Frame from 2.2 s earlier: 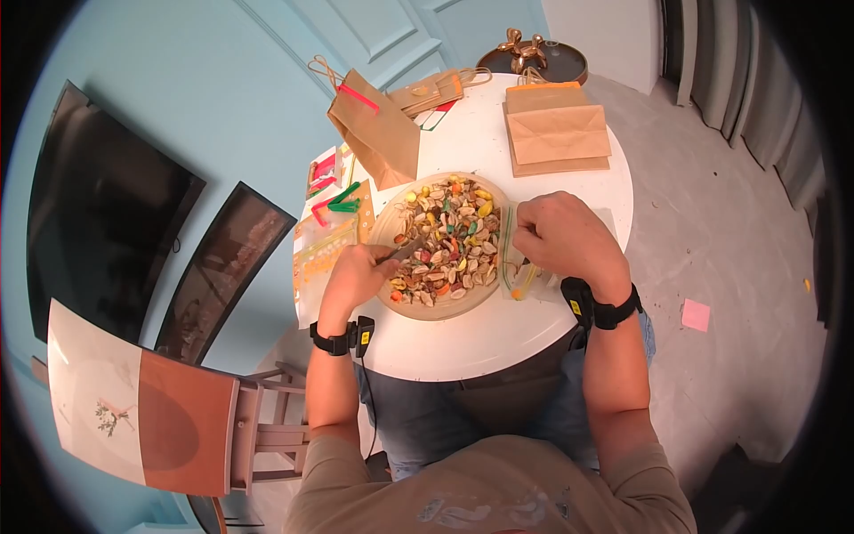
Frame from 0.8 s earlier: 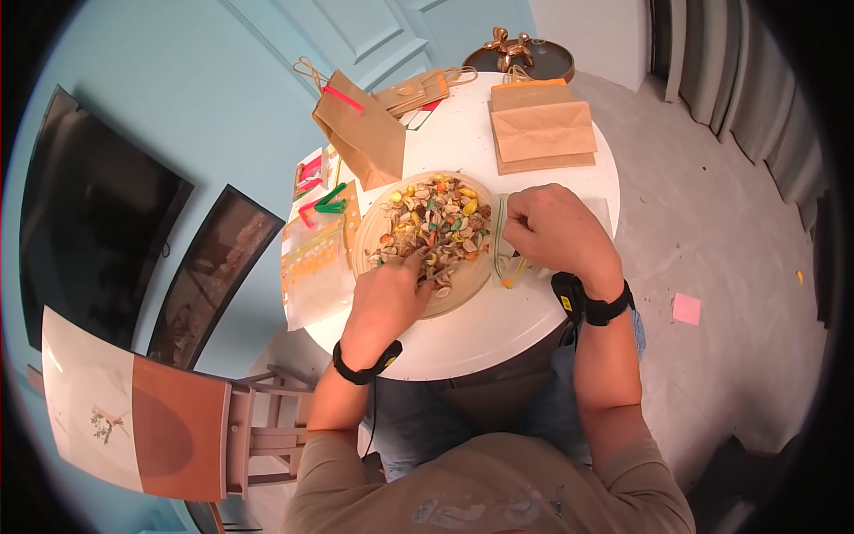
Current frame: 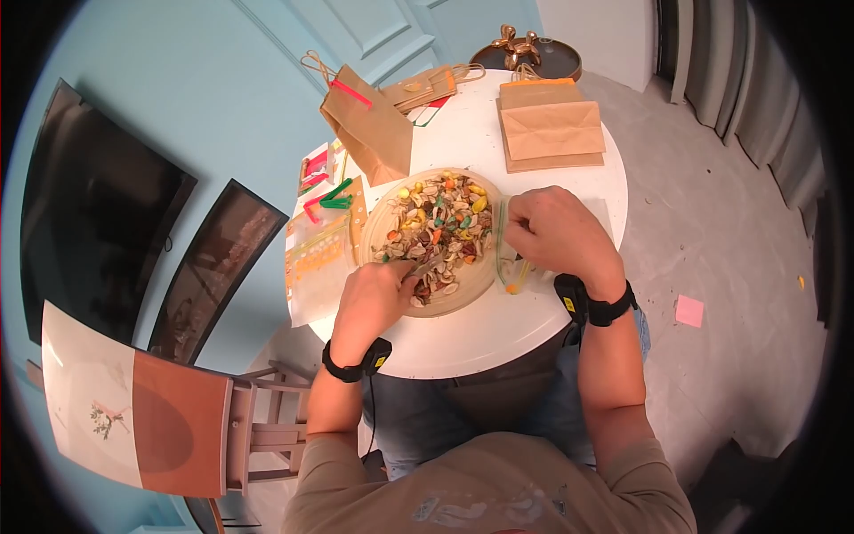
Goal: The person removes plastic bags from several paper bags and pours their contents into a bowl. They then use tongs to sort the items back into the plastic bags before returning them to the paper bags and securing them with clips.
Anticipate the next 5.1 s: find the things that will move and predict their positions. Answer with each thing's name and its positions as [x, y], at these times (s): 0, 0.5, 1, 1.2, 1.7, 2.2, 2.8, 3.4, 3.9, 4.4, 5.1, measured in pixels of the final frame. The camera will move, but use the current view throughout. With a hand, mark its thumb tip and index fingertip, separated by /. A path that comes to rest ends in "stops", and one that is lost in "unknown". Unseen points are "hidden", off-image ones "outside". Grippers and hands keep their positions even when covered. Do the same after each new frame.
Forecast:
small metal tongs: [424, 268] [456, 256] [392, 233] [388, 241] [409, 255] [413, 256] [411, 253] [449, 251] [397, 284] [408, 272] [400, 258]
left hand: [412, 280]/[411, 269] [447, 274]/[443, 261] [387, 250]/[378, 239] [385, 258]/[377, 254] [411, 270]/[401, 261] [407, 269]/[403, 260] [403, 270]/[399, 253] [440, 279]/[431, 250] [396, 310]/[389, 288] [404, 282]/[397, 276] [392, 270]/[387, 255]
right hand: [516, 228]/[523, 232] [499, 232]/[511, 235] [512, 228]/[522, 232] [514, 226]/[523, 232] [510, 229]/[521, 233] [512, 230]/[520, 234] [510, 229]/[521, 233] [521, 221]/[528, 225] [517, 225]/[525, 230] stops

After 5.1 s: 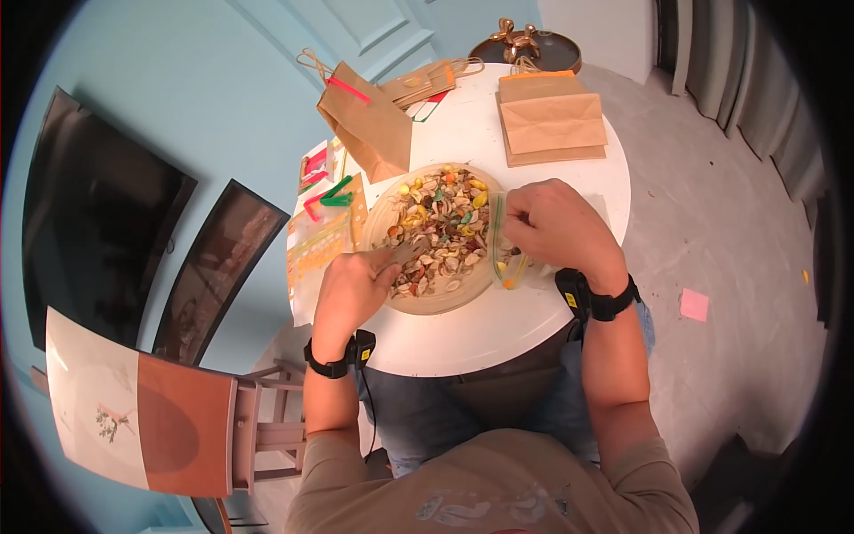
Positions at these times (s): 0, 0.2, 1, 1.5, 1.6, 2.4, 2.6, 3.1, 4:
small metal tongs: [400, 255] [433, 244] [426, 270] [379, 269] [385, 270] [383, 262] [368, 284] [392, 252] [414, 266]
left hand: [392, 268]/[387, 252] [424, 262]/[416, 241] [432, 287]/[426, 264] [372, 287]/[364, 281] [387, 281]/[379, 275] [378, 280]/[372, 262] [359, 304]/[351, 290] [384, 273]/[376, 257] [413, 277]/[404, 272]

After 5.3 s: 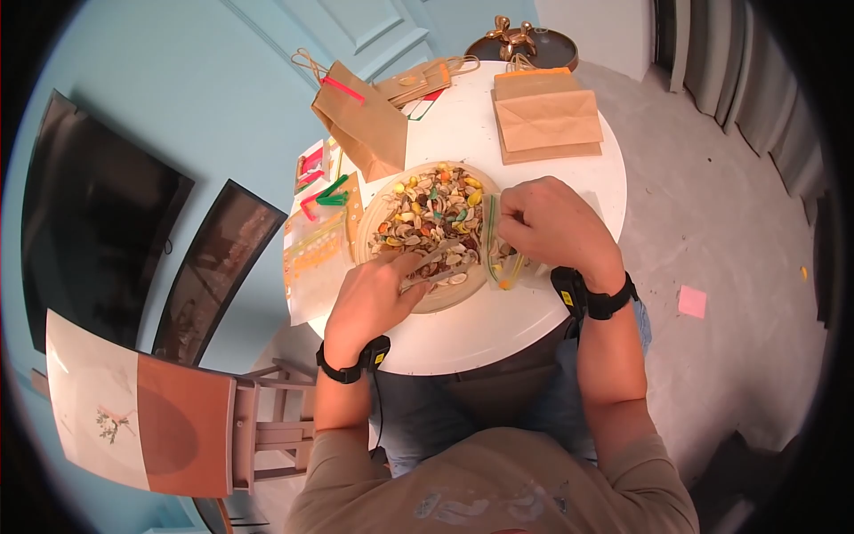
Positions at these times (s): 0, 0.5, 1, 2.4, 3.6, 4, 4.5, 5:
small metal tongs: [435, 264] [425, 271] [413, 267] [448, 248] [420, 250] [430, 243] [411, 250] [366, 236]
left hand: [428, 287]/[420, 261] [417, 282]/[404, 273] [410, 280]/[401, 278] [451, 258]/[434, 248] [415, 264]/[406, 262] [427, 262]/[416, 254] [410, 272]/[397, 255] [361, 250]/[350, 257]
right hand: [507, 222]/[519, 225] [507, 223]/[518, 226] [506, 224]/[518, 227] [530, 213]/[538, 216] [517, 221]/[526, 224] [506, 221]/[513, 227] [516, 221]/[525, 225] [515, 222]/[523, 226]

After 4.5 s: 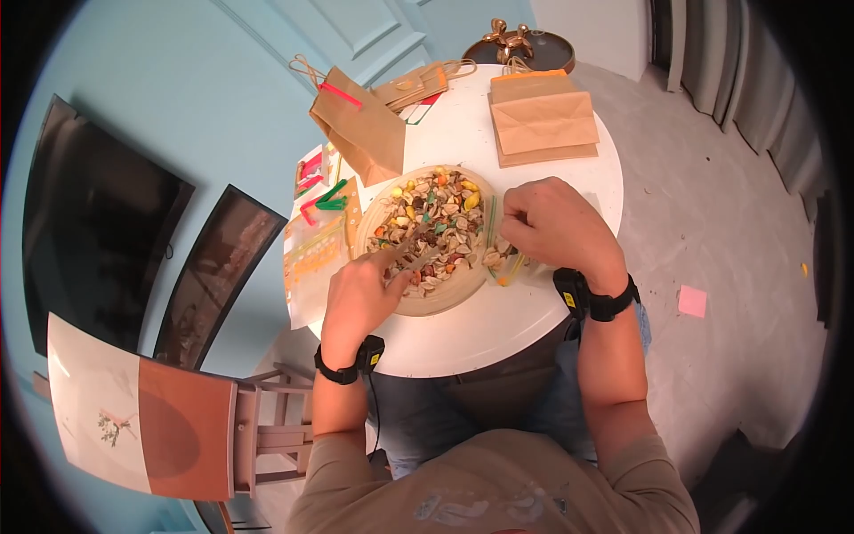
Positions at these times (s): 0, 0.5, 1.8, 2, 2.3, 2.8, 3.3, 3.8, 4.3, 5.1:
small metal tongs: [408, 254] [365, 240] [378, 248] [393, 245] [458, 254] [371, 248] [398, 254] [397, 255] [388, 251] [411, 275]
left hand: [407, 275]/[395, 259] [360, 254]/[349, 261] [373, 258]/[367, 259] [392, 260]/[383, 257] [446, 274]/[435, 259] [373, 264]/[360, 265] [401, 269]/[387, 271] [398, 266]/[389, 268] [384, 265]/[379, 265] [420, 293]/[403, 283]

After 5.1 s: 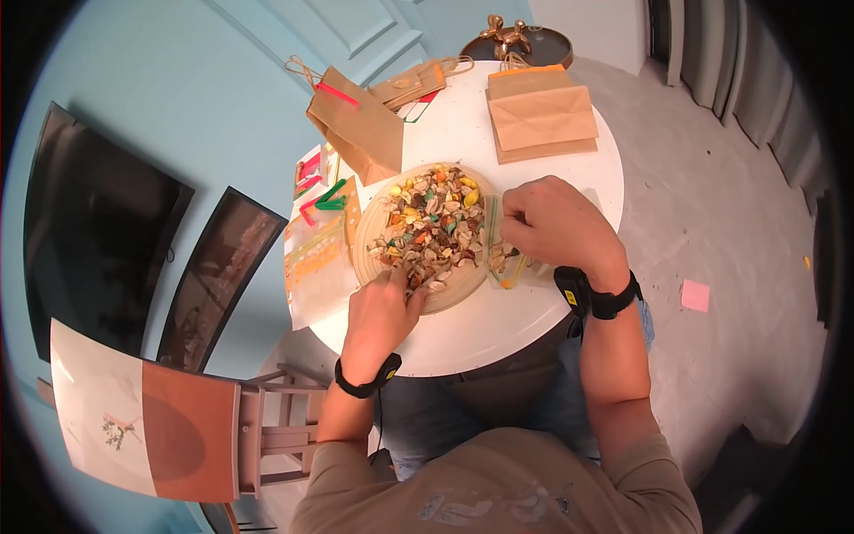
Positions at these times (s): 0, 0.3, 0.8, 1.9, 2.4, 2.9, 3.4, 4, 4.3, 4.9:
small metal tongs: [411, 274] [404, 273] [405, 273] [454, 236] [361, 241] [355, 265] [373, 278] [377, 280] [370, 275] [414, 246]
clear zip bag with green seal: [511, 250] [508, 250] [508, 250] [513, 244] [538, 209] [484, 235] [480, 237] [479, 239] stops
left hand: [420, 292]/[402, 282] [415, 284]/[398, 284] [409, 282]/[398, 282] [453, 261]/[435, 247] [364, 266]/[351, 262] [355, 284]/[343, 290] [367, 294]/[358, 302] [372, 293]/[363, 301] [369, 286]/[360, 296] [410, 270]/[394, 262]
right hand: [514, 224]/[524, 227] [512, 224]/[524, 228] [510, 224]/[520, 229] [514, 219]/[522, 223] [567, 178]/[570, 182] [497, 209]/[506, 211] [495, 213]/[501, 215] [496, 215]/[504, 217] stops

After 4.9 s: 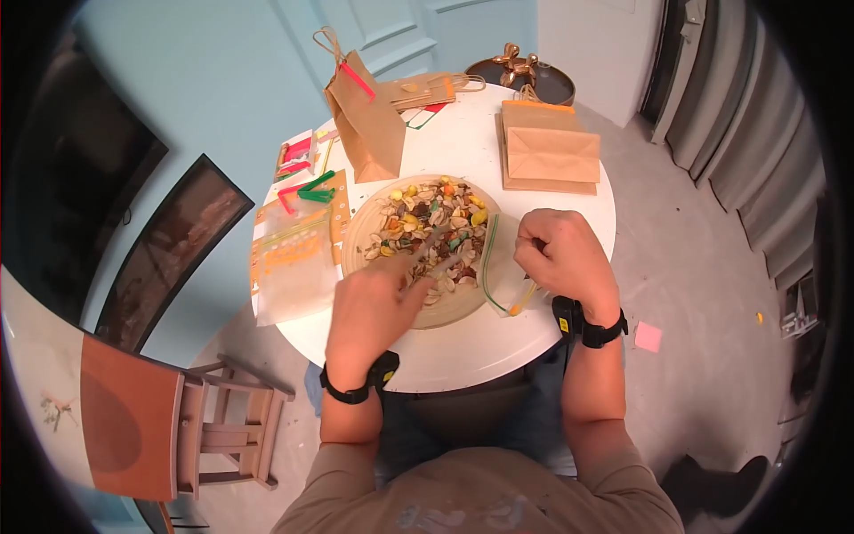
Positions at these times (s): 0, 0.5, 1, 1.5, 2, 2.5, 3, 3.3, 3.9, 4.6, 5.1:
small metal tongs: [432, 256] [357, 255] [386, 266] [388, 255] [435, 285] [394, 284] [390, 278] [392, 278] [389, 273] [423, 267] [391, 279]
clear zip bag with green seal: [511, 264] [514, 264] [512, 264] [519, 264] [524, 266] [523, 270] stops
left hand: [426, 281]/[406, 270] [356, 271]/[338, 277] [382, 282]/[364, 289] [383, 272]/[370, 280] [428, 304]/[411, 284] [396, 299]/[373, 296] [392, 292]/[376, 292] [391, 291]/[376, 296] [384, 287]/[371, 284] [419, 294]/[399, 277] [393, 294]/[377, 288]

